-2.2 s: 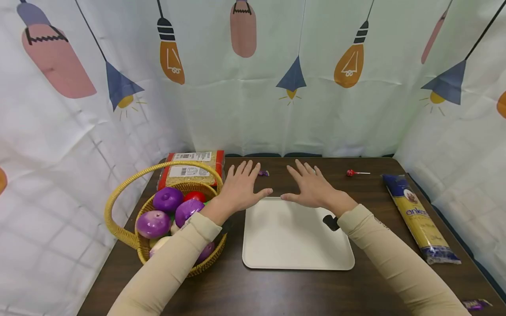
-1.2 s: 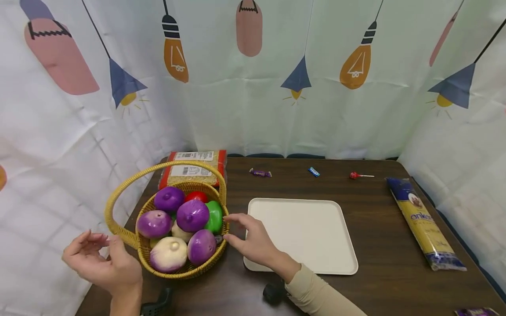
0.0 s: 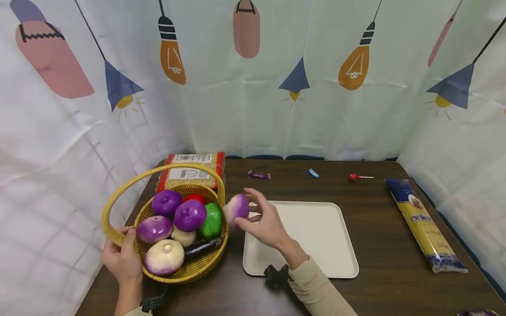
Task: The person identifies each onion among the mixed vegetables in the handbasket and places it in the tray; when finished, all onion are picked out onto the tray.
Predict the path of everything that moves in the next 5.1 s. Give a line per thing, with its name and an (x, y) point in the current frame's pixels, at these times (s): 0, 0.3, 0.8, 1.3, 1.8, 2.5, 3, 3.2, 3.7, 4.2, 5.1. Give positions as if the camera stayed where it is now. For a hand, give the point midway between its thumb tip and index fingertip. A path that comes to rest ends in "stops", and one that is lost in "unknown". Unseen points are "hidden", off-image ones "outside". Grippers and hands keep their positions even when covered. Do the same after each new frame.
small white and purple onion: (236, 209) (265, 201) (266, 209) stops
purple onion: (190, 215) (190, 215) (190, 215) (190, 215) (190, 215) (204, 236) (223, 219) (240, 209) (287, 200) (298, 209) (293, 208)
right hand: (230, 209) (257, 202) (260, 211) (262, 206) (222, 220) (196, 240) (214, 220) (233, 213) (277, 201) (293, 206) (291, 193)

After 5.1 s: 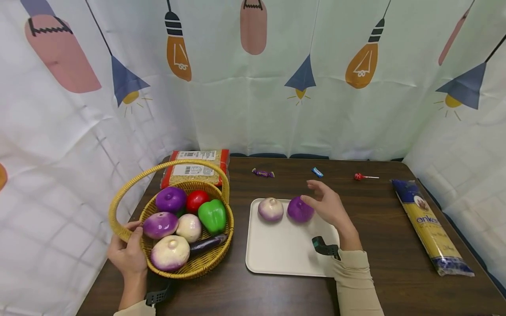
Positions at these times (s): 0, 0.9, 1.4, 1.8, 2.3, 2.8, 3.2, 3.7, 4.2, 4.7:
white and purple onion: (170, 253) (170, 253) (170, 254) (179, 248) (246, 226) (304, 215) (332, 215) stops
right hand: (296, 192) (174, 247) (159, 257) (164, 251) (235, 225) (297, 215) (325, 214) (328, 214) (331, 215) (332, 219)

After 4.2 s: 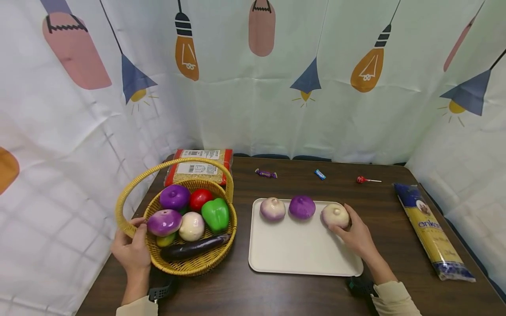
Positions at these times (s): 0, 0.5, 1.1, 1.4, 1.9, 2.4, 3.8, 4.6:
white and purple onion: (164, 222) (164, 222) (164, 222) (164, 222) (164, 222) (164, 233) (271, 235) (275, 242)
right hand: (333, 217) (334, 220) (333, 211) (266, 218) (167, 232) (154, 229) (260, 236) (265, 241)

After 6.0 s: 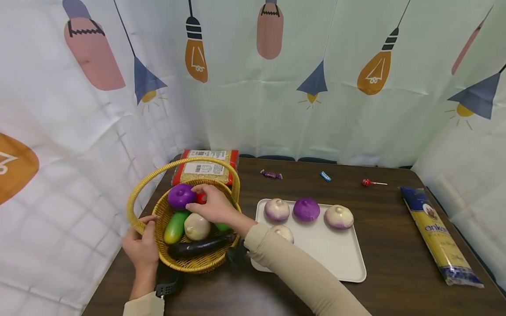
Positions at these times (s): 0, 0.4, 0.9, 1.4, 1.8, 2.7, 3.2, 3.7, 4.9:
purple onion: (181, 197) (180, 195) (173, 202) (169, 202) (207, 215) (316, 235) (312, 239) stops
right hand: (179, 199) (173, 192) (160, 199) (154, 203) (195, 216) (307, 238) (305, 242) (302, 243) (188, 232)

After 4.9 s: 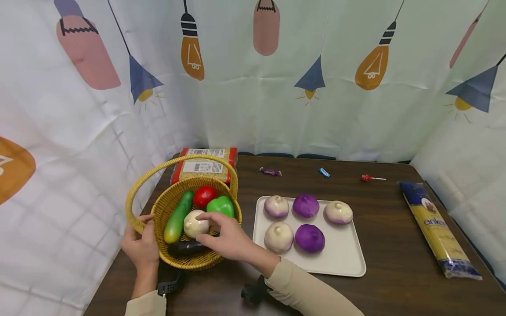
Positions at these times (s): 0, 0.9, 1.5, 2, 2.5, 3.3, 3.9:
mostly white onion with purple base: (195, 224) (189, 223) (186, 226) (210, 221) (268, 214) (341, 231) hidden
right hand: (188, 231) (176, 225) (173, 228) (194, 221) (257, 216) (334, 233) unknown

